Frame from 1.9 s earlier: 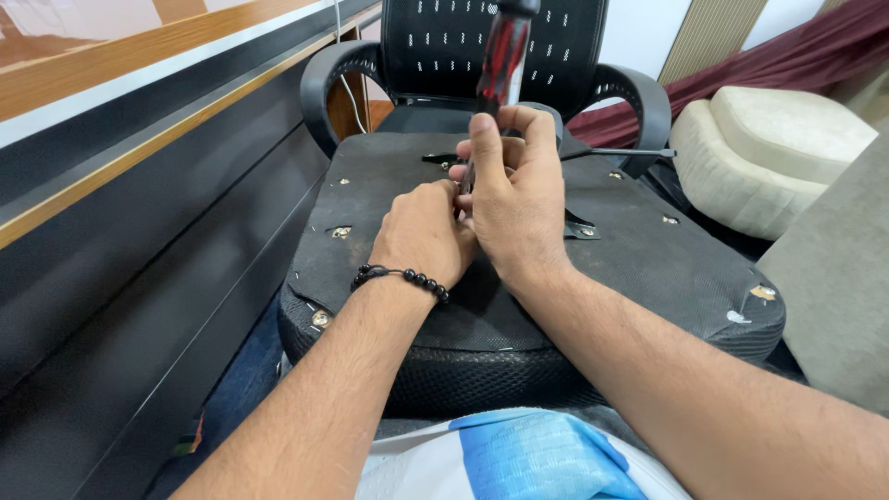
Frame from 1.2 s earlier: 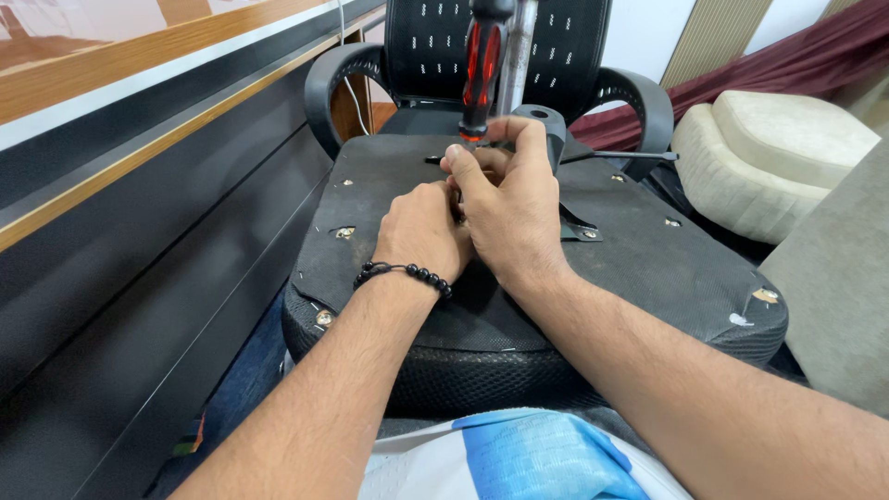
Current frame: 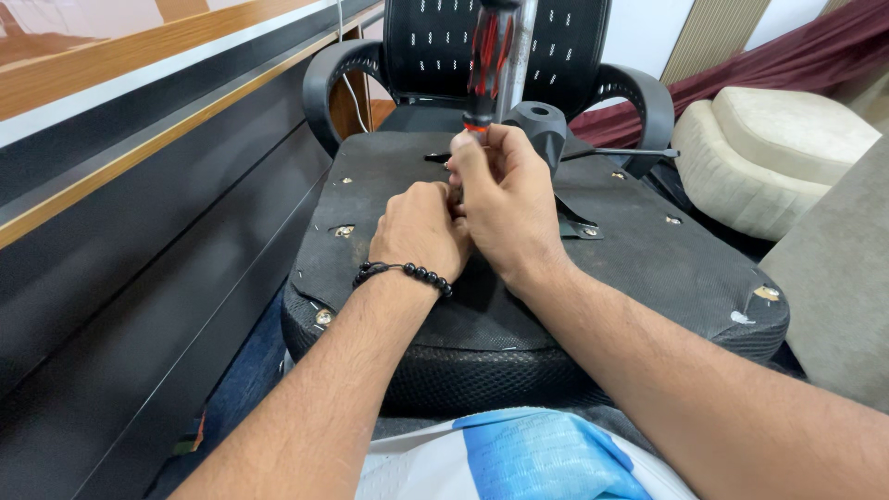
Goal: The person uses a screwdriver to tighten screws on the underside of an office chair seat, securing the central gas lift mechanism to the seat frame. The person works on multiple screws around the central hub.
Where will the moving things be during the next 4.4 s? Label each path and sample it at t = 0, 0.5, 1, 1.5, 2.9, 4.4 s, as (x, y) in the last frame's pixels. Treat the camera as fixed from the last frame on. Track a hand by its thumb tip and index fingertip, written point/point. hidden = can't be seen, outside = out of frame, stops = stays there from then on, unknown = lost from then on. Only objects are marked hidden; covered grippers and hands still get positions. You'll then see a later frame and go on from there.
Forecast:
red and black screwdriver: (481, 103) (488, 112) (506, 113) (474, 110) (449, 117) (471, 105)
right hand: (461, 138)/(459, 143) (474, 145)/(456, 145) (487, 143)/(493, 131) (458, 151)/(493, 110) (449, 161)/(461, 113) (461, 151)/(487, 102)

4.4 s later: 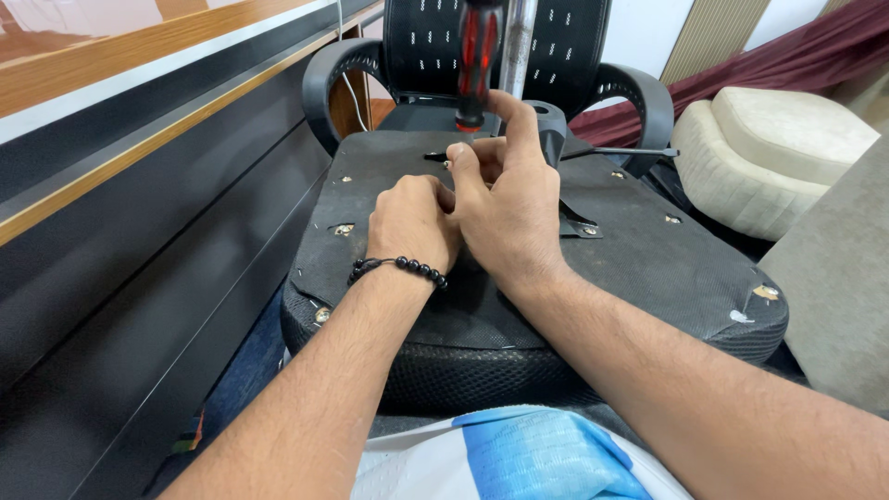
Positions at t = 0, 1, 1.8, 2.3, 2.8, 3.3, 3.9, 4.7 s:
red and black screwdriver: (471, 103) (485, 103) (482, 113) (471, 103) (475, 101) (452, 105) stops
right hand: (461, 149)/(487, 100) (472, 138)/(484, 99) (461, 146)/(481, 120) (468, 141)/(484, 108) (460, 141)/(487, 99) (448, 143)/(449, 146) (441, 150)/(465, 145) (448, 144)/(458, 142)

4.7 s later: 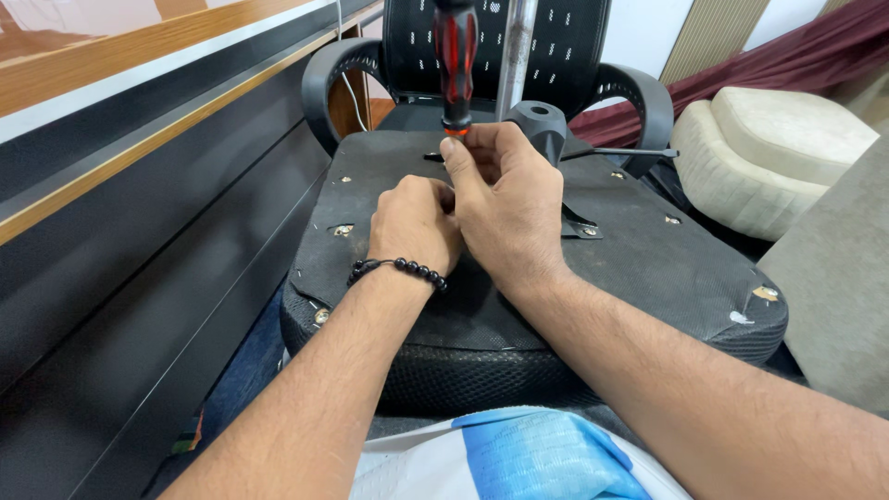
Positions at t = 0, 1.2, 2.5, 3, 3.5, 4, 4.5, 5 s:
red and black screwdriver: (457, 108) (473, 113) (552, 123) (673, 168) (667, 181) (651, 190) (692, 193) (693, 195)
small metal screw: hidden hidden hidden (525, 215) (528, 232) (524, 236) (512, 223) hidden
left hand: (460, 207)/(457, 202) (470, 216)/(471, 203) (505, 226)/(503, 220) (518, 228)/(522, 224) (520, 233)/(522, 222) (526, 245)/(524, 234) (510, 230)/(510, 220) (537, 248)/(542, 235)
right hand: (449, 144)/(460, 142) (474, 148)/(491, 90) (524, 147)/(551, 116) (626, 180)/(656, 162) (616, 193)/(651, 169) (638, 170)/(626, 180) (714, 155)/(686, 177) (711, 161)/(685, 180)

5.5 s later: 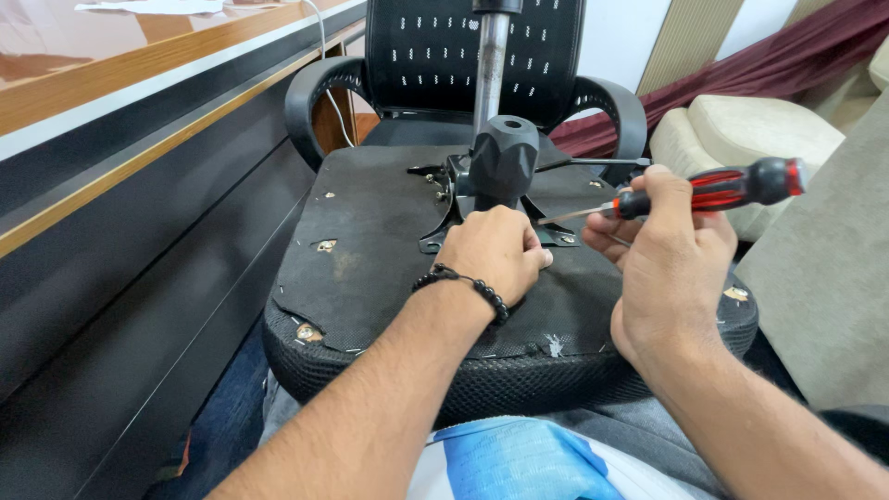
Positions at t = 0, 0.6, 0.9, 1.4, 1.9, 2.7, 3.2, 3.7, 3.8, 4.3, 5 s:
red and black screwdriver: (653, 201) (681, 223) (659, 249) (655, 247) (652, 265) (669, 231) (669, 215) (675, 234) (674, 239) (656, 245) (643, 241)
left hand: (544, 259)/(534, 261) (532, 249)/(540, 238) (535, 250)/(541, 236) (543, 251)/(553, 242) (537, 257)/(546, 252) (541, 256)/(540, 249) (544, 244)/(546, 243) (547, 245)/(546, 242) (543, 256)/(544, 250) (546, 256)/(552, 248) (550, 245)/(553, 238)
right hand: (660, 171)/(642, 190) (674, 190)/(648, 205) (656, 249)/(650, 238) (650, 253)/(648, 244) (640, 294)/(655, 266) (721, 197)/(675, 230) (761, 193)/(746, 179) (751, 197)/(755, 209) (751, 200)/(760, 200) (698, 238)/(700, 221) (694, 273)/(697, 203)

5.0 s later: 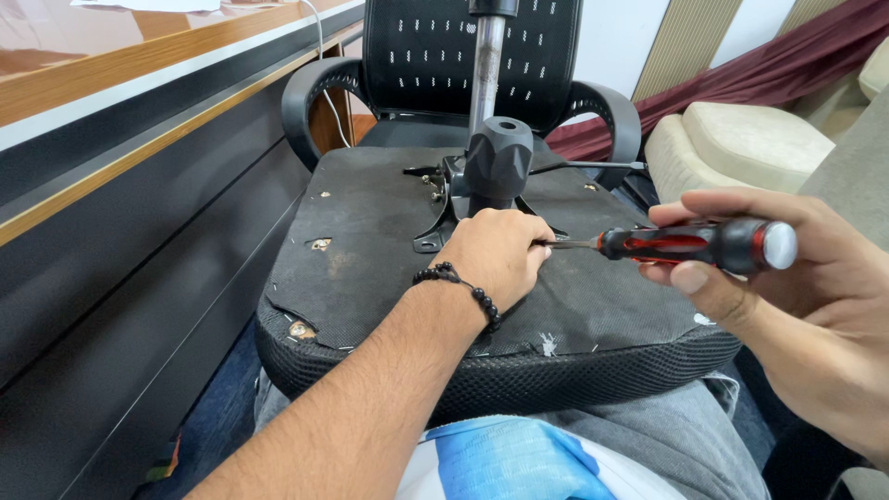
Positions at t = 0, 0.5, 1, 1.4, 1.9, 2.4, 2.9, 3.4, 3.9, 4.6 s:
red and black screwdriver: (639, 243) (645, 237) (658, 242) (651, 232) (650, 235) (655, 230) (644, 232) (645, 231) (642, 228) (634, 226)
left hand: (548, 247)/(551, 240) (544, 248)/(547, 242) (544, 248)/(531, 233) (540, 249)/(548, 239) (537, 252)/(555, 244) (549, 260)/(544, 247) (547, 248)/(548, 242) stops
right hand: (689, 275)/(692, 207) (704, 267)/(717, 197) (717, 227)/(746, 178) (706, 229)/(712, 198) (704, 225)/(718, 191) (733, 228)/(762, 165) (725, 244)/(744, 175) (720, 250)/(746, 179) (730, 248)/(745, 168) (703, 236)/(754, 170)

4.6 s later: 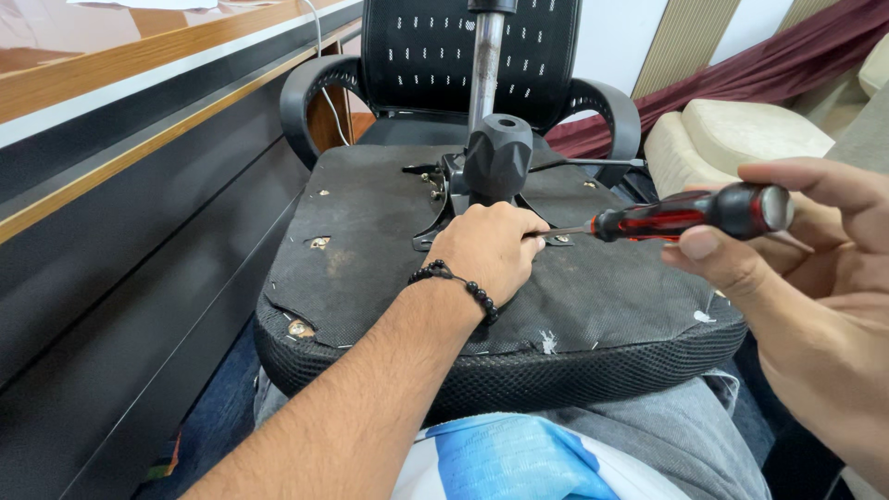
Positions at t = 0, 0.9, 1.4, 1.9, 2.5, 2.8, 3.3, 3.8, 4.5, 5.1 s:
red and black screwdriver: (632, 222) (643, 221) (640, 218) (638, 218) (637, 233) (633, 230) (655, 230) (646, 236) (642, 259) (641, 237)
right hand: (701, 231)/(752, 165) (723, 230)/(747, 154) (711, 222)/(742, 150) (708, 236)/(728, 149) (674, 249)/(695, 197) (696, 258)/(710, 179) (715, 219)/(747, 157) (695, 229)/(731, 193) (671, 263)/(711, 211) (698, 233)/(742, 187)

